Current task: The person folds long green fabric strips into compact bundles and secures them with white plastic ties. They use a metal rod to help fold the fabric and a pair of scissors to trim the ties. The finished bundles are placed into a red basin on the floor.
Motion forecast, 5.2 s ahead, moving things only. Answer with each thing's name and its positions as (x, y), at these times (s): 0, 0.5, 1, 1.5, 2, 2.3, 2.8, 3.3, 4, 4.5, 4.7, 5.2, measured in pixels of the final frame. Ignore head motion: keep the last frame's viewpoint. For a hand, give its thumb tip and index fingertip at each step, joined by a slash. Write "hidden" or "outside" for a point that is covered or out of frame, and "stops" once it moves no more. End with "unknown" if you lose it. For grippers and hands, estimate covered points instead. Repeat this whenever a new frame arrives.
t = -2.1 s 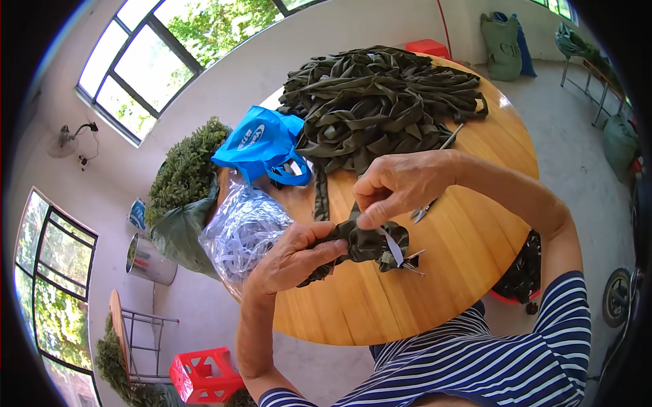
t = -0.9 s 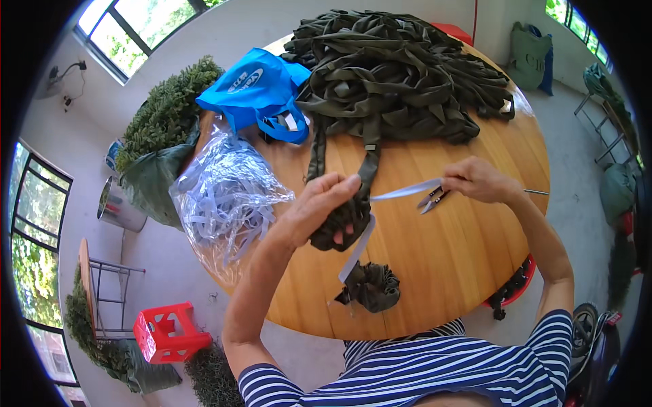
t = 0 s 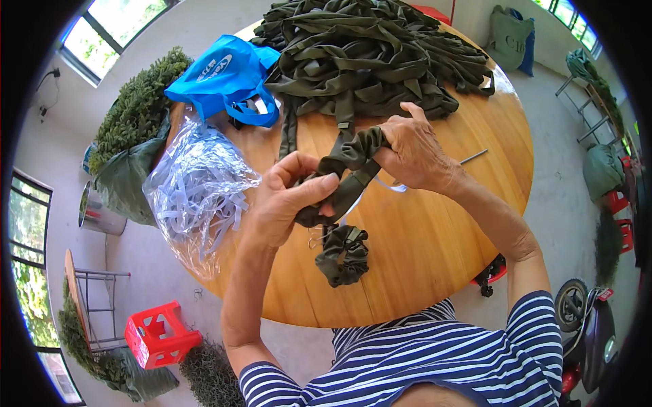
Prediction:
olive green scrunchie with clip: (342, 254) (342, 254) (342, 254) (342, 254) (342, 254) (343, 253) (366, 257) (366, 265) stops
olive green scrunchie: (344, 173) (348, 163) (353, 167) (353, 172) (308, 185) (297, 205) (304, 275) (282, 294) (312, 279) (311, 266) stops
olive green fabric tube loop: (289, 134) (289, 134) (289, 134) (289, 134) (289, 134) (289, 134) (289, 134) (289, 134) (289, 134) (325, 180) (342, 163) (159, 47)
thin metal rod: (467, 160) (470, 163) (403, 204) (403, 204) (403, 204) (422, 184) (405, 195) (526, 111) (450, 172) (463, 189) (459, 187) (454, 187)
white elastic band: (387, 186) (371, 193) (364, 224) (364, 224) (364, 224) (364, 213) (365, 197) (365, 182) (361, 197) (378, 209) (382, 227) (399, 233)
left hand: (339, 177)/(331, 171) (366, 166)/(347, 133) (354, 172)/(348, 158) (358, 214)/(353, 211) (305, 202)/(302, 183) (294, 237)/(293, 216) (345, 226)/(346, 201) (299, 263)/(298, 263) (328, 241)/(324, 249) (360, 121)/(335, 124) (358, 118)/(352, 124) unknown
right hand: (373, 150)/(385, 152) (364, 141)/(359, 124) (367, 142)/(353, 92) (363, 117)/(354, 101) (368, 212)/(371, 196) (350, 203)/(351, 196) (345, 229)/(347, 218) (458, 94)/(459, 94) (397, 184)/(395, 177) (451, 180)/(465, 178) (458, 191)/(462, 174) (458, 197)/(459, 176)

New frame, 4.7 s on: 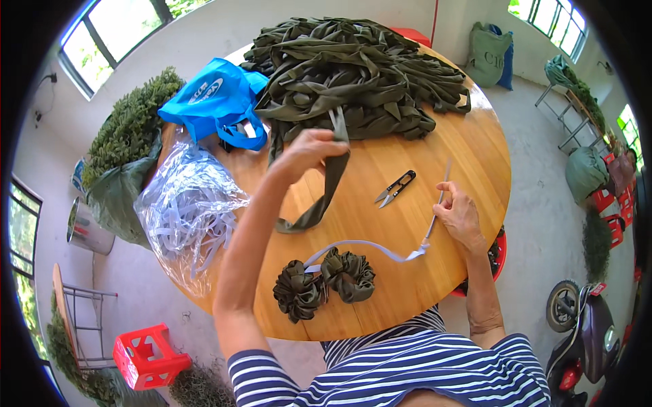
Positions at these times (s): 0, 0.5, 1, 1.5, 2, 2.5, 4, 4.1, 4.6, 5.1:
olive green fabric tube loop: (328, 183) (161, 67) (143, 103) (196, 149) (227, 110) (205, 139) (145, 223) (161, 208) (272, 185) (252, 194)
thin metal rod: (439, 201) (434, 201) (426, 203) (426, 203) (426, 203) (426, 203) (426, 203) (426, 203) (426, 203) (437, 207)
white elastic band: (367, 244) (384, 249) (382, 248) (382, 248) (382, 248) (382, 248) (382, 248) (382, 248) (382, 248) (390, 256)
tangle of olive green fabric strips: (354, 78) (354, 78) (354, 78) (341, 83) (350, 76) (348, 82) (351, 88) stops
right hand: (438, 206)/(442, 189) (438, 211)/(439, 191) (312, 114)/(288, 76) (333, 93)/(323, 82) (398, 36)/(391, 41) (447, 59)/(450, 66) (377, 55)/(386, 58) (390, 93)/(403, 92) (438, 206)/(443, 210) (444, 212)/(445, 194)

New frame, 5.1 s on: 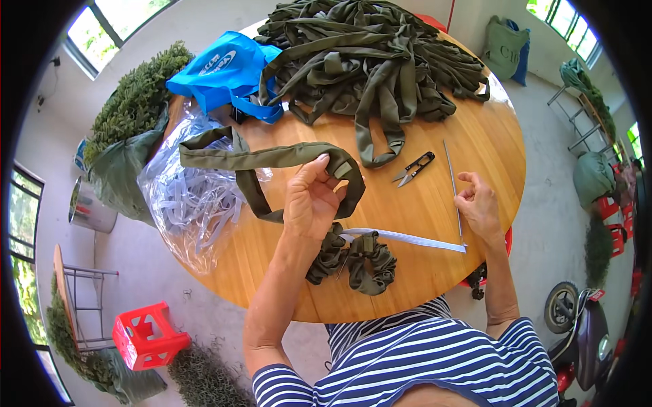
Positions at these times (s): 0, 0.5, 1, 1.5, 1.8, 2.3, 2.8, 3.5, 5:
olive green fabric tube loop: (273, 161) (283, 162) (291, 163) (299, 156) (302, 152) (315, 154) (314, 154) (296, 150) (325, 167)
thin metal rod: (454, 191) (455, 194) (383, 148) (370, 162) (389, 149) (382, 153) (381, 148) (374, 179) (368, 169)
white elastic band: (405, 238) (407, 240) (399, 229) (396, 224) (402, 231) (396, 232) (394, 227) (399, 232) (387, 226)
left hand: (320, 159)/(329, 157) (324, 166)/(333, 162) (358, 177)/(353, 177) (350, 173)/(356, 168) (326, 162)/(341, 159) (357, 182)/(353, 177) (337, 174)/(337, 165) (307, 158)/(305, 141) (316, 154)/(322, 155)
right hand: (460, 197)/(462, 179) (458, 183)/(463, 183) (376, 167)/(377, 161) (367, 181)/(381, 176) (375, 167)/(373, 168) (365, 173)/(371, 177) (383, 157)/(372, 170) (384, 186)/(367, 176) (376, 159)/(366, 168)

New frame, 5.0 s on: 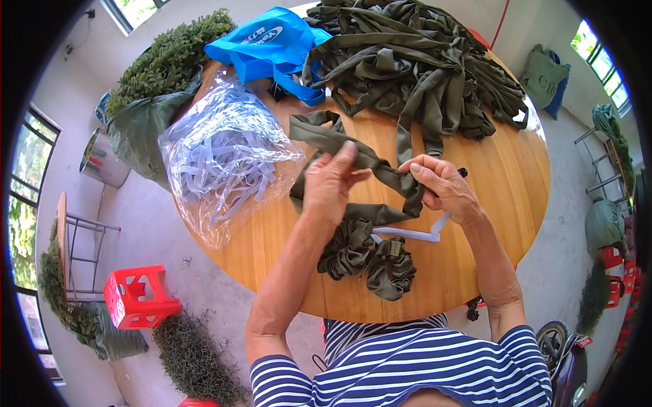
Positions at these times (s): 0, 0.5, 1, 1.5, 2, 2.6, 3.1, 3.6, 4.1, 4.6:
olive green fabric tube loop: (362, 163) (362, 160) (352, 158) (357, 160) (352, 166) (344, 159) (348, 162) (377, 173) (373, 165) (347, 165)
white elastic band: (413, 234) (416, 234) (416, 234) (419, 234) (415, 233) (423, 234) (403, 227) (397, 234) (402, 233) (387, 231)
left hand: (356, 147)/(361, 149) (354, 145)/(362, 152) (373, 157)/(379, 164) (365, 151)/(380, 163) (304, 128)/(327, 138) (286, 132)/(309, 131) (286, 128)/(308, 132) (354, 144)/(373, 145) (329, 137)/(349, 136) (299, 131)/(314, 131)
right hand: (415, 165)/(402, 172) (404, 173)/(396, 164) (402, 174)/(392, 168) (406, 169)/(393, 173) (408, 189)/(406, 194) (403, 201)/(398, 200) (426, 163)/(425, 134) (395, 180)/(398, 142) (400, 189)/(387, 159) (396, 216)/(399, 212)

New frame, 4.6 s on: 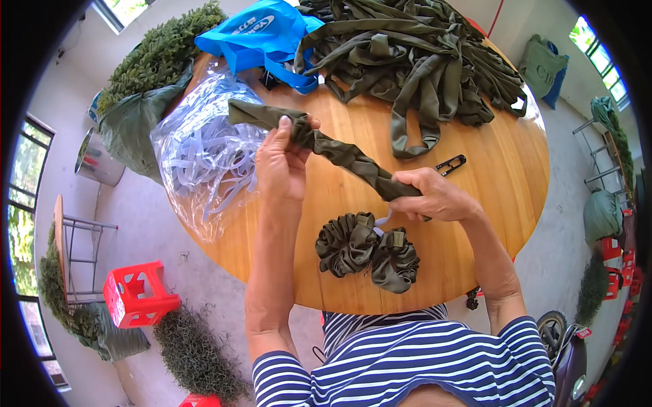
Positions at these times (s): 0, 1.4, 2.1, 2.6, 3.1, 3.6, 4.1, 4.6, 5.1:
olive green fabric tube loop: (341, 153) (363, 165) (390, 170) (392, 166) (402, 171) (389, 178) hidden hidden hidden
left hand: (291, 119)/(307, 118) (307, 127)/(310, 116) (338, 129)/(367, 150) (335, 133)/(350, 121) (383, 159)/(388, 145) (361, 153)/(365, 136) (419, 134)/(426, 127) (443, 132)/(447, 128) (426, 121)/(431, 119)
right hand: (393, 204)/(396, 199) (415, 186)/(396, 162) (417, 190)/(406, 165) (427, 208)/(417, 178) (410, 189)/(410, 157) (414, 208)/(407, 176) (369, 205)/(378, 191) (384, 236)/(391, 212) (391, 170)/(397, 160)

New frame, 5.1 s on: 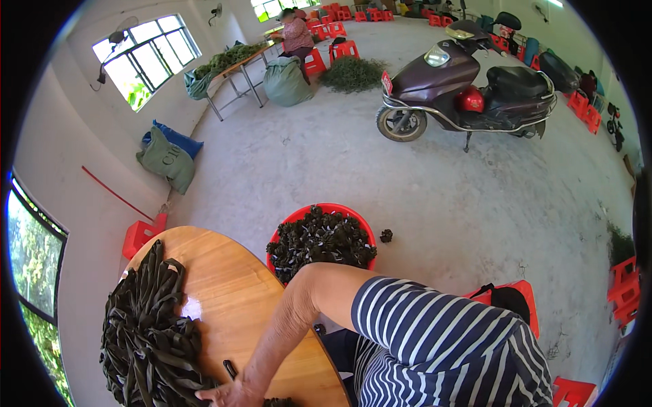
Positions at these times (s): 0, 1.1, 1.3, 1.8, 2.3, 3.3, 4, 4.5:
left hand: outside/(200, 400) outside outside outside outside outside outside outside

